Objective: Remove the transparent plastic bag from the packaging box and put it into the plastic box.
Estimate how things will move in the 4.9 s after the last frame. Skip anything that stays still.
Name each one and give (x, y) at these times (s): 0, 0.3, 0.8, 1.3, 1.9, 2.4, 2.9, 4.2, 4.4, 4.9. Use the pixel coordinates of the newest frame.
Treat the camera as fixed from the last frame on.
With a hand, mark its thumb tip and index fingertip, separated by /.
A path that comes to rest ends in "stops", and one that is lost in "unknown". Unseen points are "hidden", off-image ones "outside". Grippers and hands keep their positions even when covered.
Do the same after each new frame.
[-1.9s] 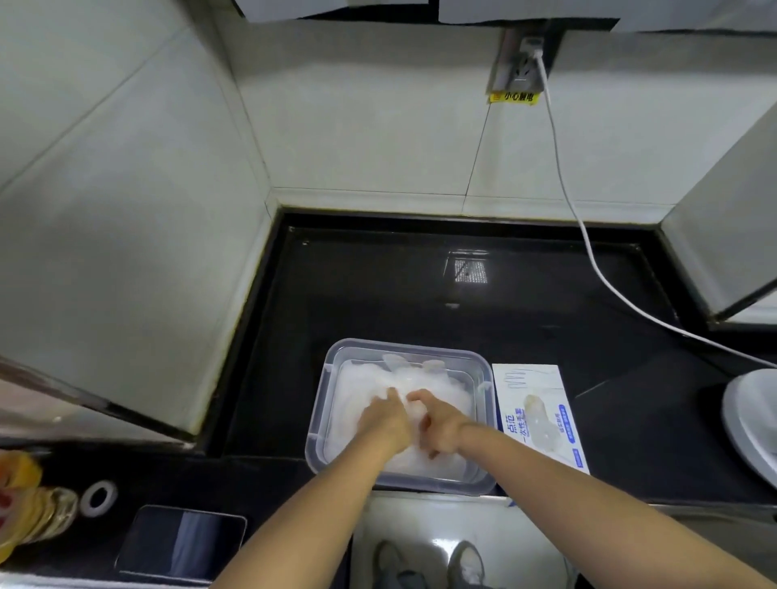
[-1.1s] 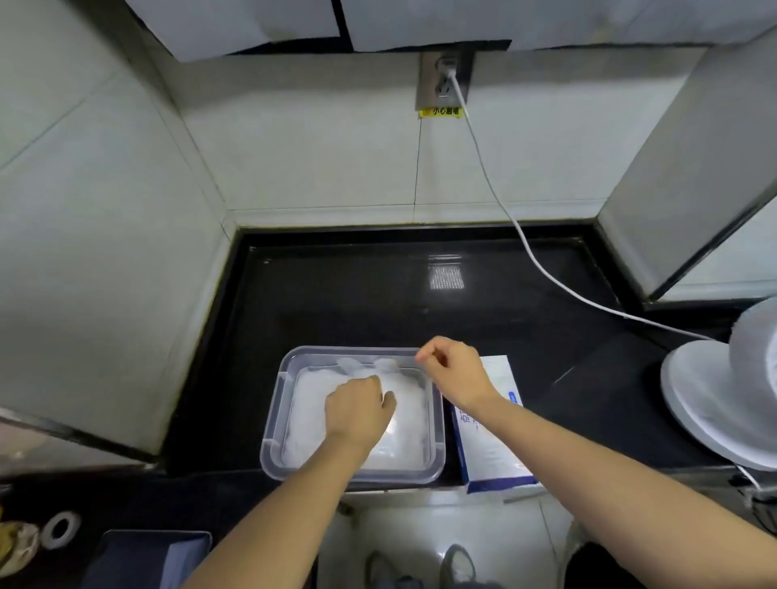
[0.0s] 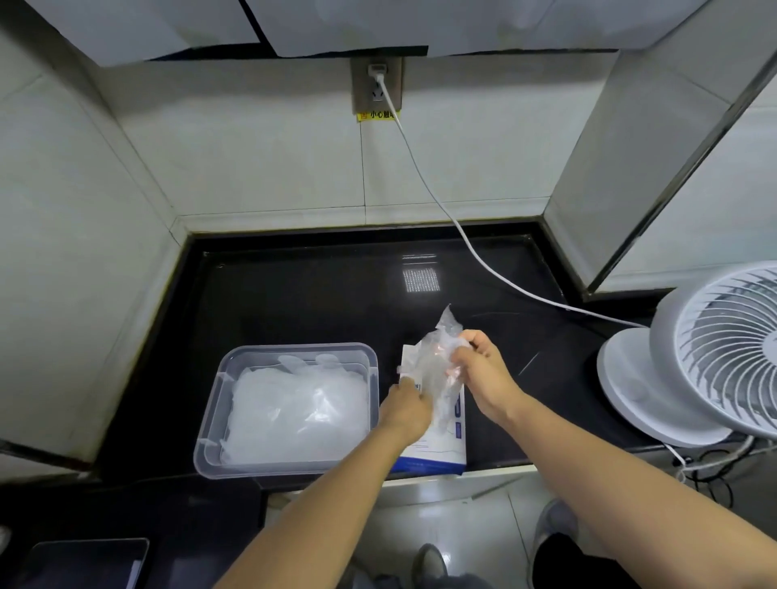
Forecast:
transparent plastic glove: (437, 358) (422, 350) (380, 374) (299, 373) (294, 393) (305, 406) (310, 410) hidden hidden hidden
transparent plastic glove: hidden hidden hidden hidden hidden hidden hidden (431, 399) (431, 384) (429, 349)
left hand: (423, 389)/(415, 385) (428, 347)/(423, 357) (362, 366)/(357, 370) (283, 357)/(284, 374) (278, 366)/(283, 378) (311, 391)/(312, 381) (292, 431)/(292, 389) (419, 424)/(406, 396) (419, 419)/(406, 390) (408, 349)/(425, 360)
right hand: (449, 358)/(449, 349) (428, 370)/(432, 330) (383, 345)/(380, 348) (344, 343)/(336, 347) (310, 383)/(301, 378) (329, 419)/(318, 409) (320, 434)/(336, 394) (439, 377)/(438, 390) (440, 351)/(443, 361) (445, 350)/(426, 356)

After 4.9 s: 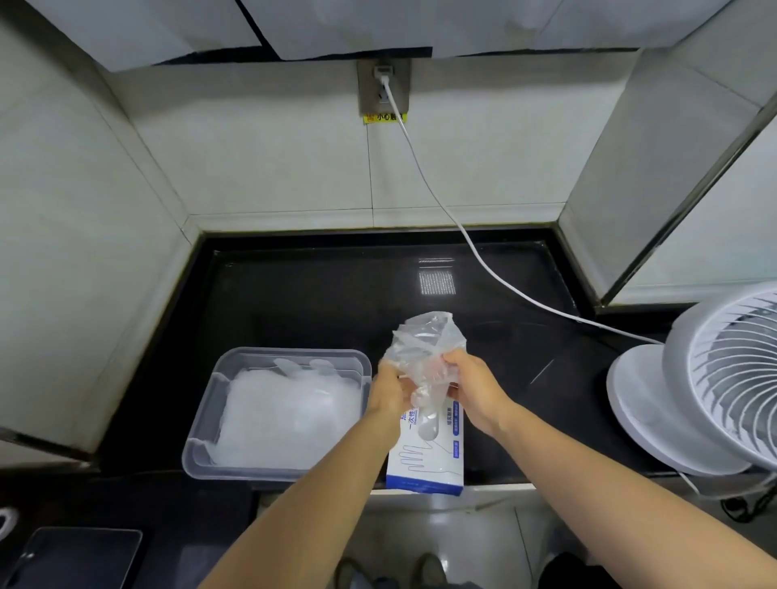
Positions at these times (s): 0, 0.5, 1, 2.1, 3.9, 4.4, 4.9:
transparent plastic glove: (426, 358) (374, 357) (334, 380) (301, 402) (307, 422) hidden hidden
left hand: (404, 357)/(421, 369) (352, 360)/(359, 365) (309, 354)/(310, 362) (250, 381)/(259, 378) unknown
right hand: (441, 360)/(422, 365) (418, 341)/(388, 351) (337, 354)/(331, 356) (328, 368)/(332, 340) (329, 457)/(327, 392) (327, 458)/(324, 386) (412, 384)/(412, 389)

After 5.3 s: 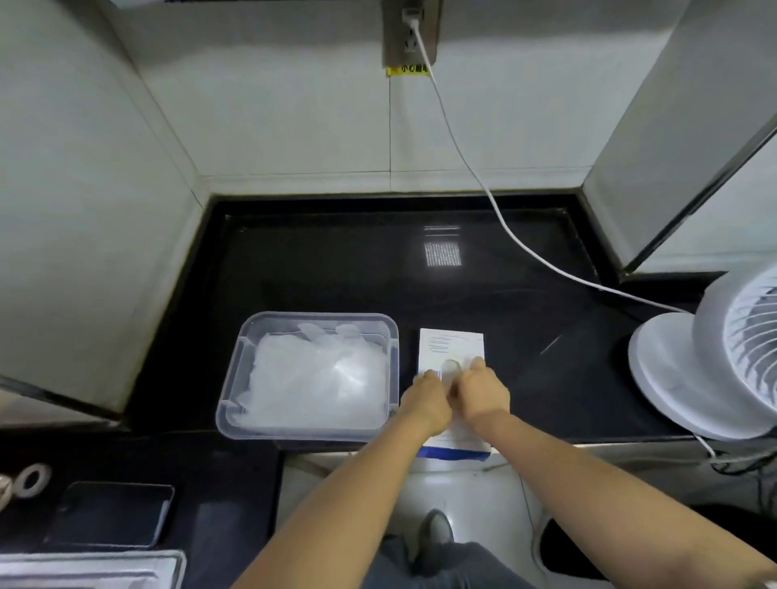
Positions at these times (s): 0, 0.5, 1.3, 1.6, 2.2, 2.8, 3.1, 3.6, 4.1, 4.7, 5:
transparent plastic glove: hidden (451, 366) (463, 377) (462, 370) (455, 365) (438, 329) (411, 334) (359, 341) (315, 343) (324, 368) (324, 370)
left hand: (436, 403)/(432, 384) (434, 403)/(437, 379) (450, 358)/(448, 358) (427, 343)/(429, 353) (415, 317)/(422, 324) (418, 303)/(420, 329) (388, 304)/(385, 327) (326, 315)/(340, 322) (271, 324)/(276, 335) (309, 364)/(297, 345) (335, 352)/(345, 353)
right hand: (459, 388)/(464, 378) (463, 342)/(459, 344) (466, 337)/(465, 347) (482, 359)/(480, 372) (474, 371)/(479, 364) (456, 391)/(457, 400) (456, 335)/(448, 341) (392, 314)/(392, 321) (357, 337)/(351, 349) (340, 381)/(339, 353) (353, 401)/(342, 392)

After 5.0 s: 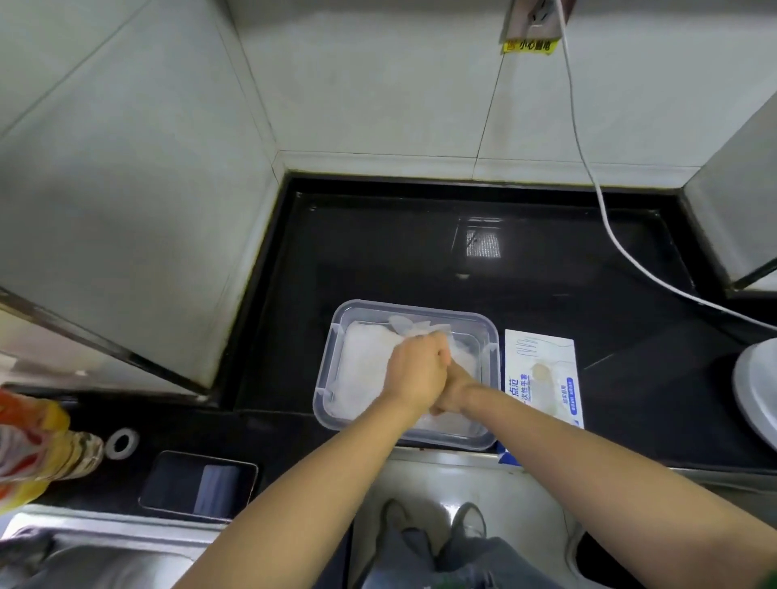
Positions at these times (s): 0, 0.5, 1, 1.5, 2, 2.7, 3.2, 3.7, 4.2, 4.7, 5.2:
transparent plastic glove: hidden hidden hidden (541, 381) (569, 375) (535, 356) (486, 364) (417, 369) (412, 377) (406, 373) hidden
left hand: (430, 349)/(437, 350) (399, 406)/(380, 344) (410, 349)/(398, 334) (533, 360)/(529, 356) (548, 397)/(529, 367) (511, 309)/(510, 316) (465, 330)/(460, 342) (383, 353)/(381, 353) (405, 340)/(400, 320) (394, 399)/(381, 349) (400, 383)/(387, 348)
right hand: (435, 398)/(423, 388) (437, 414)/(423, 348) (424, 352)/(413, 343) (534, 385)/(544, 392) (578, 339)/(564, 355) (561, 340)/(552, 352) (497, 306)/(520, 345) (445, 321)/(438, 322) (421, 393)/(405, 363) (444, 416)/(411, 351) (426, 398)/(416, 361)

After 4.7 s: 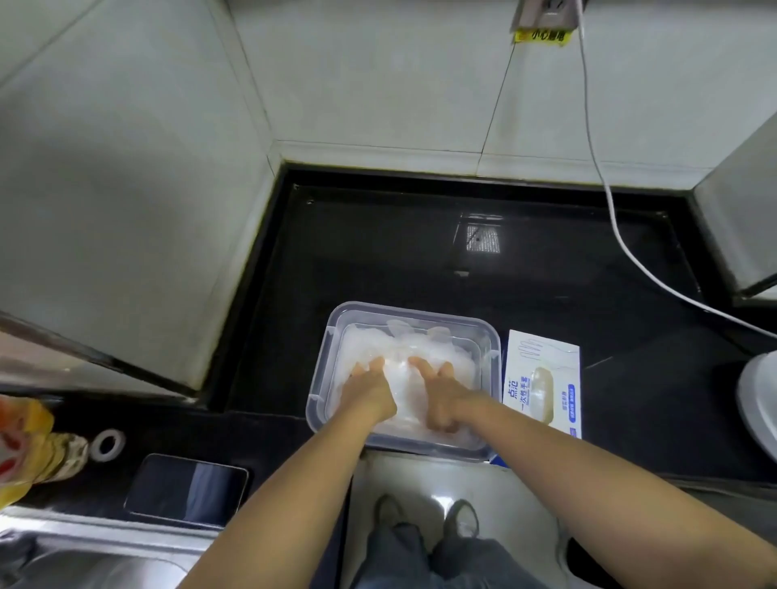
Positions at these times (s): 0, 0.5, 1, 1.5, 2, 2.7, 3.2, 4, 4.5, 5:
transparent plastic glove: hidden hidden hidden hidden hidden (543, 401) (534, 402) (555, 385) (564, 381) (610, 378)
left hand: (390, 404)/(378, 351) (397, 388)/(384, 351) (506, 364)/(500, 361) (530, 430)/(526, 392) (527, 416)/(520, 388) (519, 423)/(517, 387) (514, 419)/(515, 386) (529, 416)/(517, 383) (543, 416)/(530, 382) (546, 403)/(531, 391)
right hand: (441, 423)/(409, 354) (424, 405)/(414, 365) (544, 391)/(544, 395) (543, 412)/(536, 414) (535, 404)/(530, 392) (552, 392)/(549, 395) (539, 403)/(536, 411) (577, 365)/(571, 370) (586, 359)/(594, 378) (650, 328)/(634, 338)

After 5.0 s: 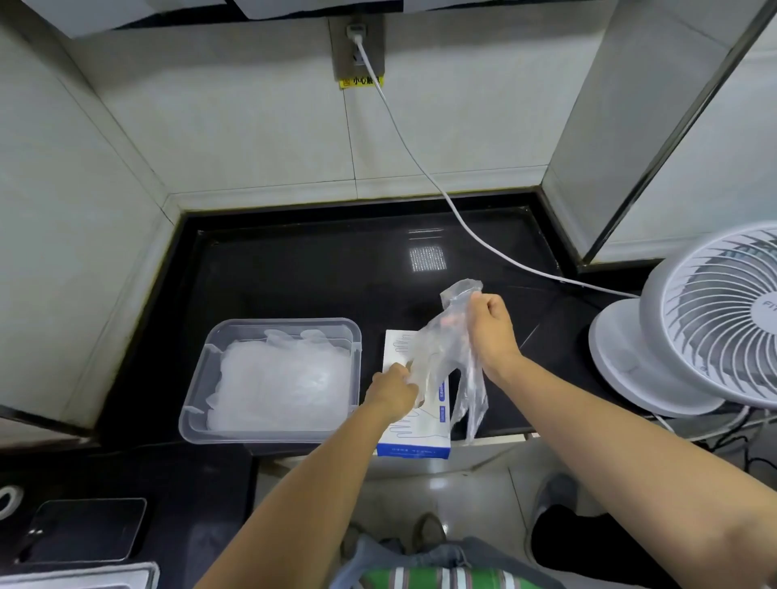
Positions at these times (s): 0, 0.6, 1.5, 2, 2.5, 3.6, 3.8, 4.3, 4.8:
transparent plastic glove: (455, 346) (393, 340) (271, 372) (278, 365) (281, 351) (277, 339) (284, 353) (292, 378) (301, 381)
left hand: (413, 380)/(407, 373) (359, 299)/(361, 303) (270, 361)/(281, 366) (271, 368)/(273, 344) (217, 320)/(249, 334) (226, 335)/(229, 337) (243, 346)/(244, 349) (273, 364)/(268, 362) (297, 373)/(287, 357)
right hand: (475, 297)/(468, 308) (403, 306)/(404, 312) (313, 330)/(305, 324) (284, 346)/(292, 342) (328, 306)/(314, 313) (335, 314)/(333, 319) (345, 300)/(338, 302) (305, 380)/(299, 367) (312, 399)/(296, 375)

